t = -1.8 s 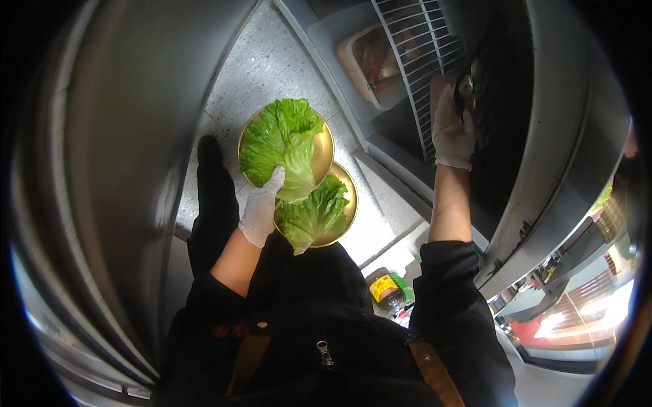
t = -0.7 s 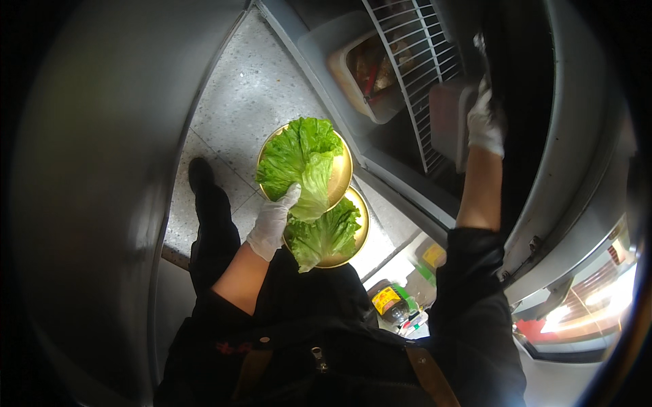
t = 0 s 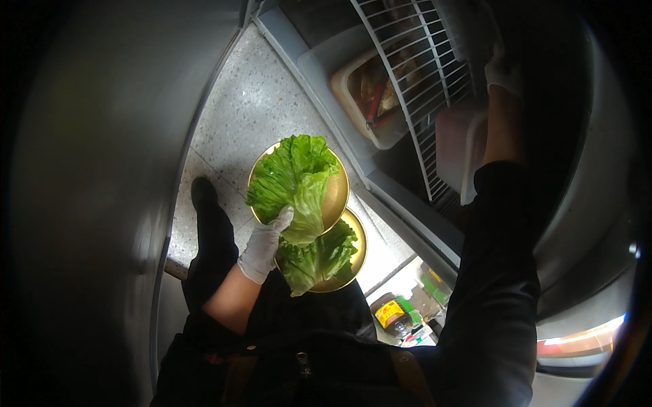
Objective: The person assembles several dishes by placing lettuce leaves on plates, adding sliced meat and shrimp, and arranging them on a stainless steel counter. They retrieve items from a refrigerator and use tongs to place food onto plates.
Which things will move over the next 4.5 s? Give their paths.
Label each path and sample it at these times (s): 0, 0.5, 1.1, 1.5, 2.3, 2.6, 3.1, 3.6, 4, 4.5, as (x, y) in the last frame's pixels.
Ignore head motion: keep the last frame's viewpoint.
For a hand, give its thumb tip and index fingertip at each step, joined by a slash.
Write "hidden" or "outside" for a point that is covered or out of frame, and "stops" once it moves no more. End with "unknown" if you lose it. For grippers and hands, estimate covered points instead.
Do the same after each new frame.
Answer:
gold plate lined with lettuce: (297, 188) (294, 189) (296, 187) (296, 188) (295, 188) (293, 187) (294, 182) (294, 181) (298, 178) (304, 174)
plastic tub of pink meat slices: (461, 149) (461, 149) (461, 149) (467, 147) (429, 200) (444, 165) (447, 159) stops
translucent lid with blue sticker: hidden hidden (493, 148) (489, 146) (449, 194) (466, 164) (463, 160) (460, 157) (486, 163) hidden
right hand: (490, 41)/(505, 49) (473, 13)/(485, 18) (482, 173)/(508, 167) (483, 182)/(475, 182) (444, 238)/(440, 224) (452, 210)/(450, 204) (435, 228)/(433, 223) (439, 223)/(434, 218) (474, 228)/(468, 228) (481, 181)/(475, 173)

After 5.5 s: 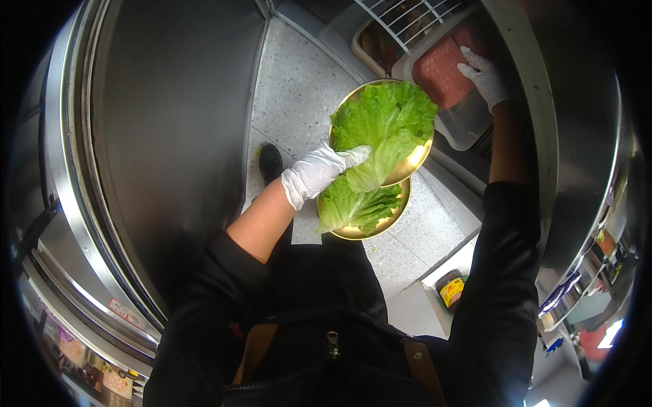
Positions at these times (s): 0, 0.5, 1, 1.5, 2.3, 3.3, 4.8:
gold plate lined with lettuce: (382, 133) (380, 137) (379, 135) (381, 117) (404, 144) (376, 135) (562, 108)
gold plate lined with lettuce: (365, 203) (364, 205) (366, 206) (375, 203) (395, 244) (383, 227) (524, 248)
stack of pink meat slices: hidden hidden (447, 68) (467, 159) (421, 150) (390, 150) (573, 93)
stack of pink meat slices: hidden hidden hidden hidden hidden (455, 62) (508, 260)
left hand: (368, 153)/(370, 142) (367, 155)/(369, 143) (366, 153)/(368, 140) (373, 136)/(374, 121) (397, 177)/(398, 143) (358, 190)/(361, 159) (536, 213)/(526, 126)
right hand: (454, 63)/(459, 46) (460, 55)/(461, 39) (455, 50)/(459, 38) (466, 160)/(469, 145) (448, 156)/(453, 132) (452, 65)/(462, 43) (540, 262)/(543, 218)

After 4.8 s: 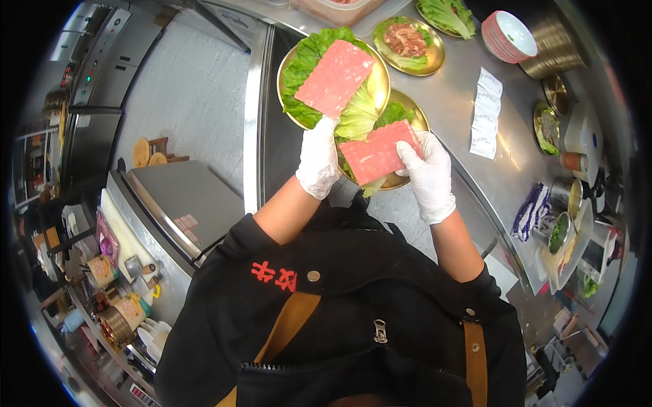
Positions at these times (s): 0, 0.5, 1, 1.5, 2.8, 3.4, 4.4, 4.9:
gold plate lined with lettuce: (333, 83) (297, 101) (303, 110) (303, 110) (316, 72) (311, 87) (543, 210) hidden
gold plate lined with lettuce: (381, 140) (336, 149) (338, 160) (335, 159) (380, 139) (369, 151) (485, 245) (596, 97)
stack of pink meat slices: (335, 77) (305, 105) (310, 117) (309, 118) (320, 59) (329, 78) (521, 178) hidden
stack of pink meat slices: (380, 152) (333, 153) (334, 164) (331, 164) (376, 152) (366, 162) (481, 248) (598, 93)
pink meat slice: hidden hidden (417, 94) (412, 91) (387, 152) (367, 159) (486, 250) (604, 98)
left hand: (335, 109)/(340, 95) (301, 125)/(307, 119) (306, 152)/(307, 147) (300, 150)/(303, 147) (316, 103)/(324, 83) (320, 111)/(332, 101) (514, 201)/(516, 197) (455, 117)/(461, 124)
right hand: (399, 145)/(399, 129) (406, 152)/(406, 144) (411, 104)/(414, 89) (409, 91)/(414, 86) (404, 169)/(419, 135) (391, 178)/(424, 140) (531, 221)/(517, 209) (624, 131)/(617, 120)

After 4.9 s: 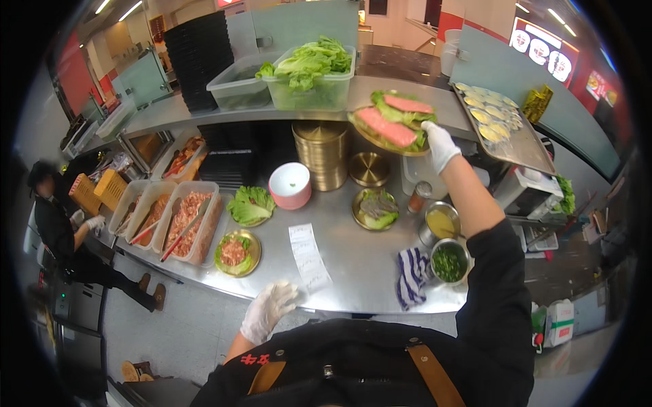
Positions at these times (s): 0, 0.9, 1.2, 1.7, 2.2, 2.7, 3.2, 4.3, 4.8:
gold plate lined with lettuce: (403, 110) hidden hidden hidden hidden (372, 55) stops
gold plate lined with lettuce: (388, 130) hidden hidden hidden hidden hidden (410, 65) stops
stack of pink meat slices: (409, 104) hidden hidden hidden hidden hidden (372, 53) stops
stack of pink meat slices: (386, 126) hidden hidden hidden hidden hidden (410, 62) stops
round gold plate: (370, 168) (370, 168) (370, 168) (370, 168) (370, 168) (370, 168) (376, 175) (290, 252) (273, 276)
round gold plate: hidden hidden hidden hidden hidden hidden hidden (381, 185) (369, 169)
left hand: (270, 285)/(286, 282) (288, 283)/(292, 286) (305, 289)/(285, 281) (310, 292)/(292, 262) (300, 287)/(293, 262) (289, 280)/(283, 268) (293, 280)/(286, 269) (268, 252)/(278, 249) (246, 276)/(256, 272)

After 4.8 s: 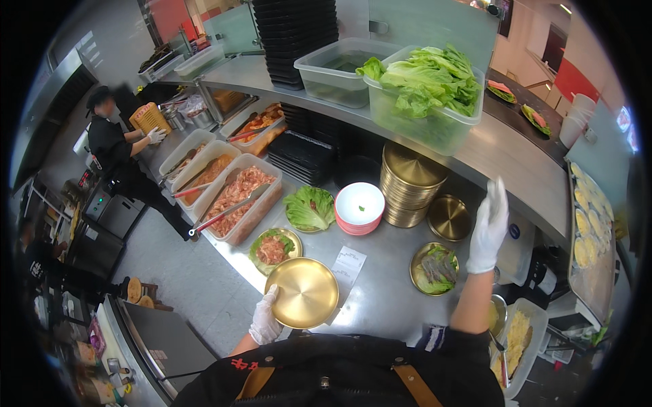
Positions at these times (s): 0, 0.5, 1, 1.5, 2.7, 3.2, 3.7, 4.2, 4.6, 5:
round gold plate: (302, 293) (296, 289) (284, 285) (259, 255) (197, 376) outside outside outside outside outside
green lettuce leaf: (433, 76) (435, 72) (437, 75) (340, 70) (197, 374) outside outside outside outside outside
left hand: (274, 285)/(287, 282) (269, 286)/(281, 282) (259, 282)/(271, 278) (239, 260)/(256, 250) (187, 400)/(185, 376) outside outside outside outside outside
right hand: (484, 205)/(496, 185) (403, 75)/(400, 63) (432, 22)/(444, 17) (357, 75)/(359, 57) (199, 367)/(173, 345) outside outside outside outside outside

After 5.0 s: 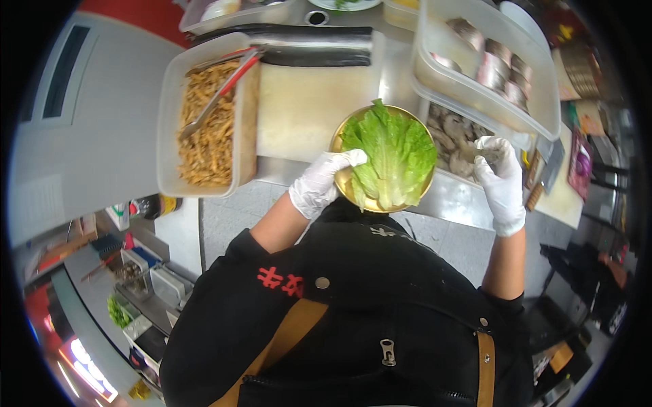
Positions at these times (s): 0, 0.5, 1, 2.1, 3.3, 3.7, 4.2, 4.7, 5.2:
round gold plate: (383, 159) (369, 158) (376, 152) (374, 155) (358, 151) (358, 163) (347, 227) (217, 273) (163, 263)
green lettuce leaf: (387, 156) (373, 155) (382, 149) (378, 152) (362, 150) (364, 160) (348, 229) (213, 269) (161, 259)
raw gray shrimp: (471, 151) (371, 151) (380, 143) (377, 138) (362, 133) (356, 142) (259, 211) (197, 262) (152, 257)
raw gray shrimp: hidden hidden (460, 132) (382, 165) (353, 165) (356, 179) hidden hidden hidden
raw gray shrimp: hidden hidden hidden (436, 143) (358, 149) (361, 163) hidden hidden hidden
raw gray shrimp: hidden hidden hidden hidden hidden (439, 133) (337, 242) (212, 272) (160, 269)
left hand: (359, 157)/(371, 148) (341, 138)/(358, 135) (351, 133)/(365, 131) (343, 129)/(366, 128) (312, 116)/(352, 121) (331, 149)/(352, 137) (310, 223)/(332, 200) (194, 281)/(200, 256) (150, 271)/(155, 251)
right hand: (470, 158)/(473, 146) (456, 138)/(455, 127) (465, 149)/(465, 130) (433, 143)/(438, 142) (440, 154)/(446, 142) (442, 145)/(438, 127) (357, 227)/(334, 221) (234, 280)/(219, 276) (176, 277)/(166, 273)

